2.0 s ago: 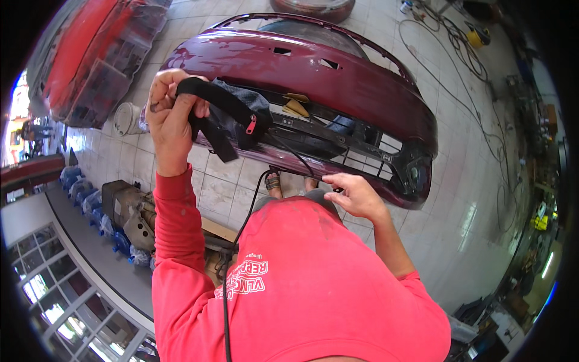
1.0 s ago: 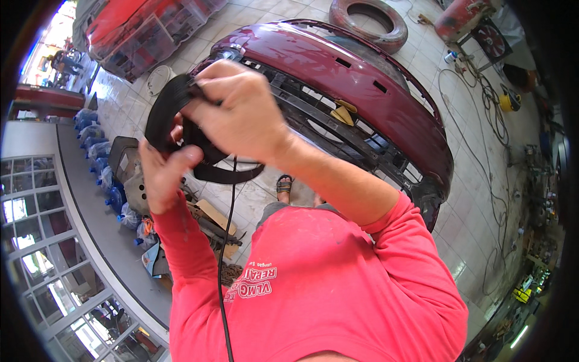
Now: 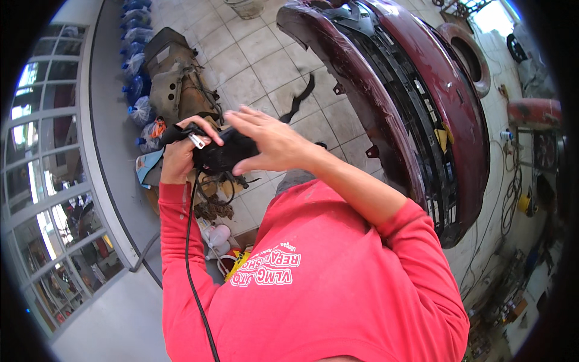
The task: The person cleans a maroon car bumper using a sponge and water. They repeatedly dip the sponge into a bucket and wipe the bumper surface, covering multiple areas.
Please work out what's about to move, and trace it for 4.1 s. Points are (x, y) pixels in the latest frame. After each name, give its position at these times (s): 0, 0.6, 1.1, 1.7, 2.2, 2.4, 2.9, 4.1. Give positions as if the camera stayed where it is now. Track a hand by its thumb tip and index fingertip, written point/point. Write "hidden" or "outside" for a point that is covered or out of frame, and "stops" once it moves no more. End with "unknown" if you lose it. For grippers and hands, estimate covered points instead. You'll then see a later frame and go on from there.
black waist bag with strap: (226, 152) (238, 142) (239, 200) (251, 202) (251, 224) hidden hidden hidden
left hand: (207, 142)/(209, 135) (274, 249)/(275, 230) (103, 315)/(104, 285) (215, 195)/(218, 193) (240, 226)/(236, 224) (248, 240)/(247, 236) (234, 228)/(234, 224) (223, 167)/(230, 169)
right hand: (240, 170)/(228, 114) (231, 125)/(236, 125) (227, 193)/(241, 188) (229, 214)/(234, 203) (378, 213)/(376, 209) (364, 244)/(360, 243) (357, 236)/(353, 235) (375, 217)/(355, 220)

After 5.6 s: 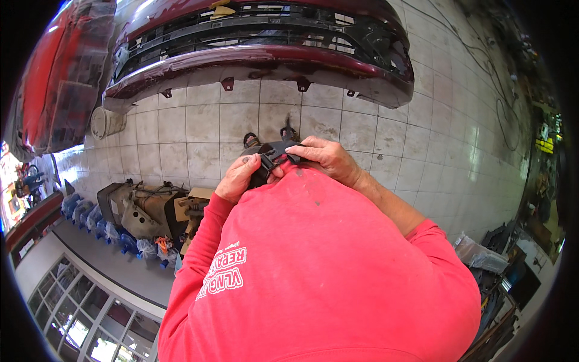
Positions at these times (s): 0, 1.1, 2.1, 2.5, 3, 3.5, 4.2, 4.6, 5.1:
left hand: (257, 151)/(278, 168) (236, 163)/(243, 166) (144, 181)/(145, 176) (117, 177)/(119, 175) (97, 156)/(100, 153) (78, 154)/(79, 151) (46, 148)/(46, 146) (30, 129)/(27, 129) (26, 130)/(26, 129)
right hand: (301, 167)/(290, 151) (248, 183)/(229, 164) (158, 155)/(161, 149) (106, 105)/(108, 102) (115, 116)/(118, 111) (142, 124)/(151, 122) (77, 99)/(81, 96) (82, 122)/(88, 119) (72, 132)/(77, 128)

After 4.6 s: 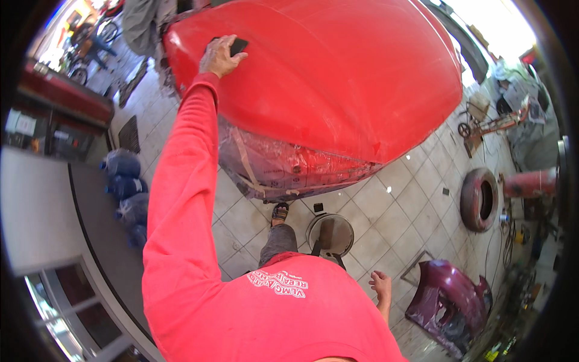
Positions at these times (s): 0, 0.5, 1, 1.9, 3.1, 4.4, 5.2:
white plastic bucket: (330, 235) (330, 235) (330, 235) (330, 235) (330, 235) (362, 300) (378, 322)
black sanding sponge block: (235, 45) (284, 100) (351, 193) (357, 264) (318, 353) (384, 345) outside
folded gray-green sandpaper: hidden hidden (325, 194) (295, 260) (392, 288) hidden hidden
left hand: (245, 52)/(239, 37) (228, 29)/(229, 27) (324, 175)/(329, 171) (290, 258)/(288, 248) (392, 291)/(394, 288) (394, 298)/(405, 288) (429, 327)/(441, 320)
right hand: (372, 273)/(373, 272) (351, 264)/(354, 261) (340, 206)/(339, 193) (372, 249)/(370, 246) (316, 348)/(316, 348) (375, 332)/(375, 328) outside

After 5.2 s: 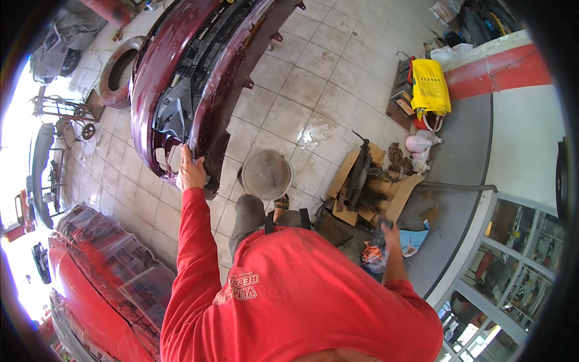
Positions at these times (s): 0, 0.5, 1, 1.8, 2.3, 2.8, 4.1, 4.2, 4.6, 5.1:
white plastic bucket: (267, 175) (306, 128) stops
black sanding sponge block: (385, 226) (307, 53) (299, 8) outside hidden hidden outside outside outside outside
folded gray-green sandpaper: hidden hidden hidden (301, 126) (308, 133) (303, 141) outside outside outside outside
left hand: (200, 160)/(182, 146) (201, 138)/(188, 129) (236, 6)/(229, 5) (301, 126)/(294, 130) (304, 133)/(301, 135) (300, 148)/(296, 146) outside outside outside outside
right hand: (381, 222)/(384, 217) (304, 52)/(305, 46) (293, 8)/(286, 2) outside outside outside outside outside outside outside

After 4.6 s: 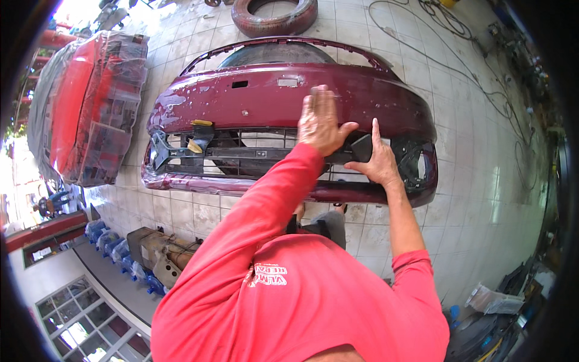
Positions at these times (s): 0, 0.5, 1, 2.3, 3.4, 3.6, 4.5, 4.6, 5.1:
black sanding sponge block: (361, 148) (358, 153) (354, 147) (364, 154) (365, 149) (372, 152) (376, 148) (376, 150) (379, 152)
folded gray-green sandpaper: (317, 98) (342, 106) (329, 96) (214, 94) (248, 81) (286, 96) (169, 128) hidden hidden
left hand: (344, 123)/(316, 90) (365, 135)/(347, 99) (354, 118)/(332, 87) (263, 87)/(252, 76) (280, 93)/(277, 80) (311, 118)/(298, 91) (201, 102)/(181, 103) (239, 100)/(207, 98) (228, 84)/(199, 87)
right hand: (345, 168)/(377, 118) (344, 166)/(373, 117) (345, 164)/(373, 114) (356, 168)/(371, 131) (362, 164)/(368, 135) (369, 168)/(374, 139) (374, 164)/(378, 135) stops

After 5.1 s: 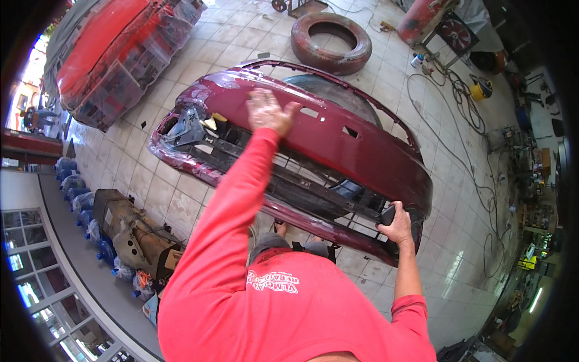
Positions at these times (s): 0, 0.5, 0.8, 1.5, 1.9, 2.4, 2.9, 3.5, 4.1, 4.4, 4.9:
black sanding sponge block: (387, 215) (389, 217) (383, 214) (430, 268) (435, 262) (381, 224) (329, 209) (324, 206) (318, 202) stops
folded gray-green sandpaper: hidden hidden hidden hidden hidden (275, 119) (245, 107) (334, 206) (430, 193) hidden hidden
left hand: (292, 102)/(260, 88) (341, 120)/(319, 96) (293, 94)/(272, 80) (368, 151)/(347, 127) (325, 145)/(307, 126) (316, 129)/(297, 109) (272, 106)/(261, 95) (333, 203)/(336, 188) (282, 186)/(274, 168) (248, 194)/(232, 182) (246, 178)/(215, 186)
right hand: (380, 225)/(393, 204) (379, 227)/(393, 205) (375, 226)/(389, 204) (423, 260)/(436, 249) (425, 251)/(432, 245) (369, 235)/(381, 207) (319, 226)/(329, 187) (348, 211)/(342, 189) (429, 191)/(436, 175) (385, 189)/(396, 171) (389, 186)/(401, 172)

